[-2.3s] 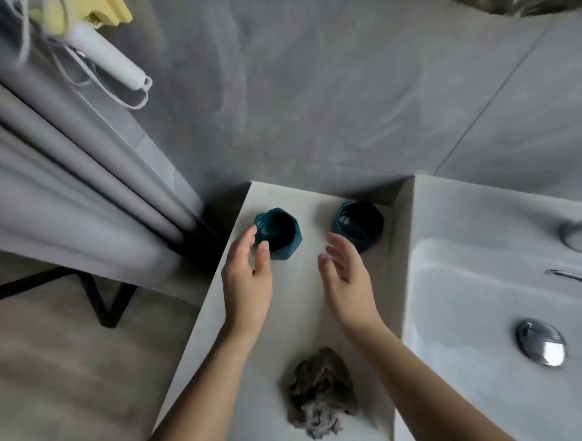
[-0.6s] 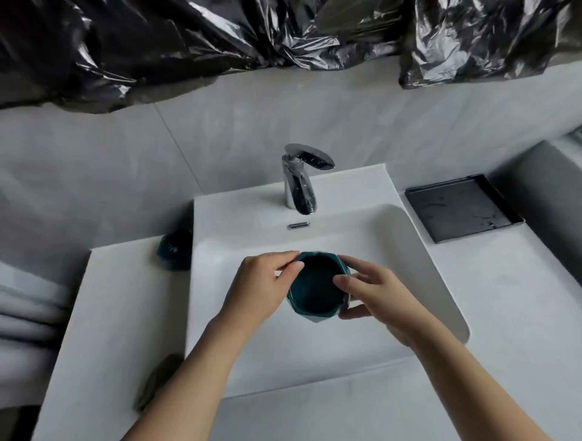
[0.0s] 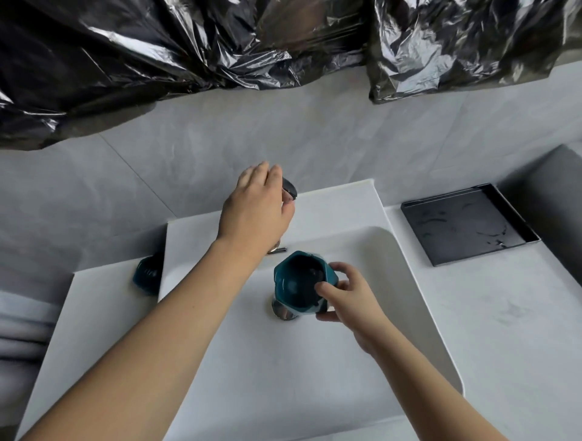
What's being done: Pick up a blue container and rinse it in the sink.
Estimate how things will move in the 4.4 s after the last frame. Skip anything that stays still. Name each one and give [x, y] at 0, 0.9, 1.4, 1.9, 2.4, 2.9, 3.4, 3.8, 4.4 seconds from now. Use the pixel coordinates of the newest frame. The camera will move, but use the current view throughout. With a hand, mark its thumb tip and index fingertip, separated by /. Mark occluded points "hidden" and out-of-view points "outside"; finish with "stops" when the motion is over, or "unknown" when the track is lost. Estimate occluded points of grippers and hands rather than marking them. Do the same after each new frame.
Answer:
teal faceted ceramic container: [304, 283] [296, 266] [285, 267] [278, 266] [272, 279] [272, 284] [273, 293] [279, 293] [289, 274]
chrome faucet lever: [286, 187] [267, 179] stops
left hand: [282, 200]/[270, 173] [245, 218]/[236, 196] [257, 261]/[253, 277] [253, 264]/[265, 250] [249, 267]/[259, 236] [243, 298]/[244, 283] [250, 266]/[247, 270] [262, 280]/[259, 291] [281, 287]/[290, 250]
right hand: [318, 287]/[324, 268] [308, 272]/[317, 254] [301, 266]/[308, 253] [292, 277]/[289, 271] [289, 293]/[280, 299] [288, 309]/[285, 310] [280, 324]/[290, 272] [294, 310]/[294, 275] [300, 297]/[298, 276]

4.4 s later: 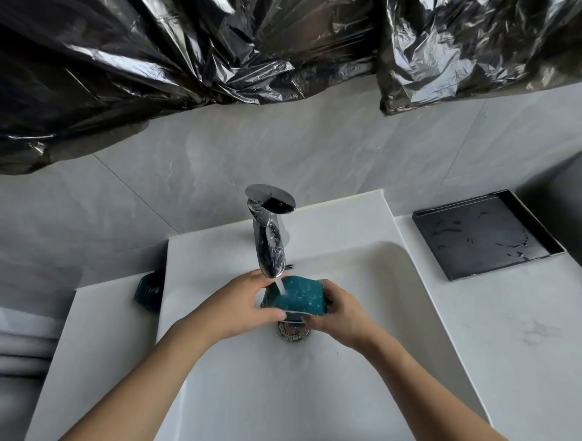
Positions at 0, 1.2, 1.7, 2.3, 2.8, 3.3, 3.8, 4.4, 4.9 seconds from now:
teal faceted ceramic container: [296, 297] [290, 310] [291, 305] [286, 304] [287, 304] [286, 302] [285, 310] [299, 300] [309, 337]
left hand: [287, 311]/[296, 271] [284, 329]/[280, 298] [282, 325]/[281, 290] [279, 330]/[276, 291] [278, 329]/[274, 293] [277, 319]/[274, 293] [273, 308]/[276, 319] [264, 240]/[284, 188] [283, 386]/[287, 332]
right hand: [308, 320]/[305, 297] [296, 324]/[298, 288] [300, 322]/[302, 285] [298, 324]/[301, 287] [299, 323]/[301, 284] [294, 305]/[297, 280] [295, 299]/[293, 301] [316, 293]/[313, 296] [320, 323]/[324, 333]

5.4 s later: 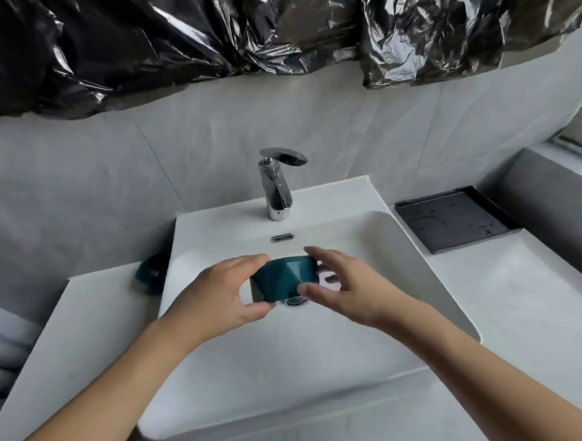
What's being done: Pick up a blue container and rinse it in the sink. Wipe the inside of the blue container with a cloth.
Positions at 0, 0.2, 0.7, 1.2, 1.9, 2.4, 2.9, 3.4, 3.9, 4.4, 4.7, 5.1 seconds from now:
teal faceted ceramic container: [285, 278] [283, 294] [296, 362] [256, 340] [219, 340] [276, 304] [326, 264] [322, 253] [324, 258] [328, 264] [328, 262] [327, 260]
gray-brown cloth: [138, 417] [138, 417] [138, 417] [138, 417] [124, 383] [266, 265] [321, 237] [314, 237] [320, 243] [324, 250] [323, 248] [321, 241]
left hand: [271, 303]/[275, 267] [271, 317]/[279, 284] [278, 382]/[297, 356] [197, 357]/[207, 312] [97, 428]/[102, 417] [249, 300]/[244, 292] [307, 253]/[328, 233] [311, 255]/[310, 243] [302, 257]/[316, 255] [305, 266]/[322, 263] [299, 270]/[320, 271] [315, 282]/[325, 265]
right hand: [299, 283]/[304, 248] [301, 309]/[295, 258] [316, 380]/[303, 314] [268, 359]/[266, 304] [227, 354]/[227, 311] [281, 283]/[283, 289] [333, 245]/[328, 253] [330, 240]/[327, 246] [331, 244]/[332, 251] [332, 246]/[332, 253] [330, 245]/[331, 251] [331, 238]/[332, 247]

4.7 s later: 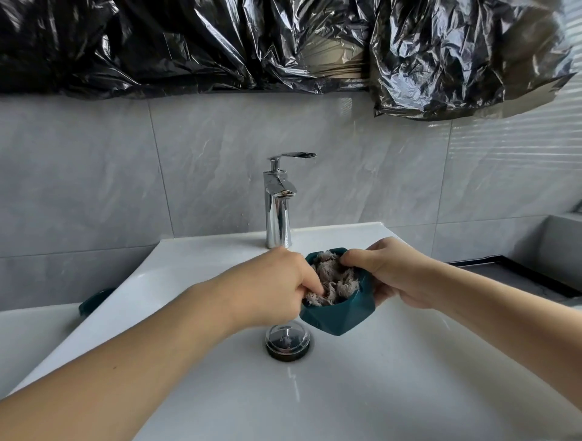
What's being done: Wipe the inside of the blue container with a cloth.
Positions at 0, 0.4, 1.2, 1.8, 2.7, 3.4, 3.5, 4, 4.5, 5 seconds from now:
teal faceted ceramic container: [337, 293] [336, 279] [314, 268] [313, 276] [319, 277] [313, 271] [309, 268] [318, 274] [317, 289] [317, 290]
gray-brown cloth: [331, 279] [331, 267] [295, 252] [301, 263] [305, 259] [297, 254] [292, 250] [296, 253] [299, 269] [299, 275]
left hand: [298, 284]/[327, 294] [319, 303]/[334, 282] [301, 294]/[289, 288] [312, 307]/[285, 299] [315, 302]/[293, 297] [313, 290]/[285, 283] [306, 289]/[277, 277] [300, 299]/[284, 289] [316, 308]/[299, 305] [323, 307]/[303, 301]
right hand: [341, 265]/[343, 278] [342, 252]/[343, 270] [315, 249]/[315, 259] [310, 258]/[313, 274] [316, 262]/[322, 277] [316, 266]/[321, 283] [334, 287]/[321, 278] [332, 278]/[312, 231] [328, 286]/[319, 254] [326, 293]/[308, 253]

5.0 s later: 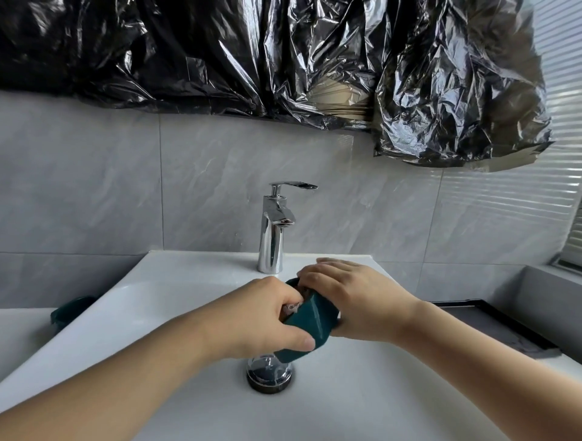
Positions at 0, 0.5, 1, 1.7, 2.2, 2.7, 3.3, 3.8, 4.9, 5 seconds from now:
teal faceted ceramic container: [306, 321] [302, 321] [304, 314] [307, 310] [301, 292] [318, 294] [311, 299] [317, 289] [311, 304] [307, 301]
gray-brown cloth: [293, 306] [277, 307] [283, 295] [260, 259] [277, 278] [291, 292] [286, 292] [274, 275] [275, 305] [272, 299]
left hand: [311, 340]/[292, 332] [300, 339]/[302, 330] [307, 326]/[306, 321] [237, 210]/[250, 222] [281, 263]/[289, 252] [305, 290]/[312, 275] [302, 296]/[302, 273] [273, 265]/[288, 249] [294, 288]/[297, 275] [292, 285]/[297, 269]
right hand: [314, 325]/[300, 282] [314, 322]/[301, 278] [314, 323]/[303, 273] [316, 320]/[310, 279] [303, 310]/[300, 256] [316, 311]/[311, 265] [312, 323]/[307, 267] [319, 312]/[321, 267] [307, 320]/[311, 282] [308, 321]/[308, 274]

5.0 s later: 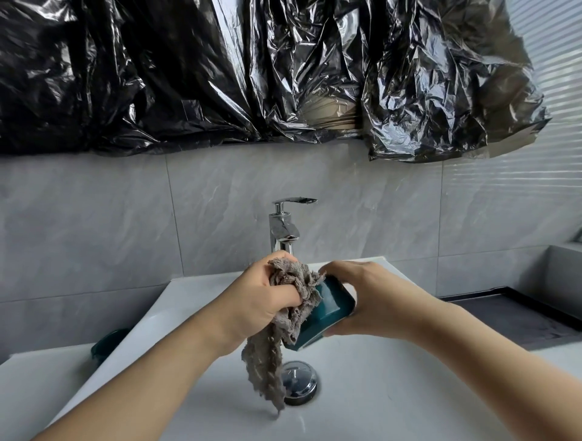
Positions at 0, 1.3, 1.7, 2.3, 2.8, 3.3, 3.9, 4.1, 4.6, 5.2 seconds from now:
teal faceted ceramic container: [320, 311] [322, 310] [315, 318] [319, 298] [338, 280] [334, 294] [326, 294] [333, 289] [330, 304] [327, 299]
gray-brown cloth: [285, 314] [291, 317] [275, 326] [282, 286] [311, 294] [303, 320] [284, 314] [301, 288] [298, 323] [281, 319]
left hand: [302, 298]/[305, 282] [313, 292]/[314, 279] [296, 311]/[298, 288] [294, 276]/[302, 256] [307, 295]/[327, 278] [315, 292]/[314, 285] [287, 282]/[291, 273] [302, 281]/[303, 263] [311, 296]/[306, 282] [287, 282]/[286, 273]
right hand: [323, 330]/[318, 285] [323, 329]/[326, 293] [317, 346]/[315, 294] [327, 317]/[322, 277] [338, 302]/[350, 282] [341, 306]/[332, 280] [332, 312]/[331, 278] [333, 308]/[332, 276] [333, 313]/[328, 289] [333, 318]/[326, 276]

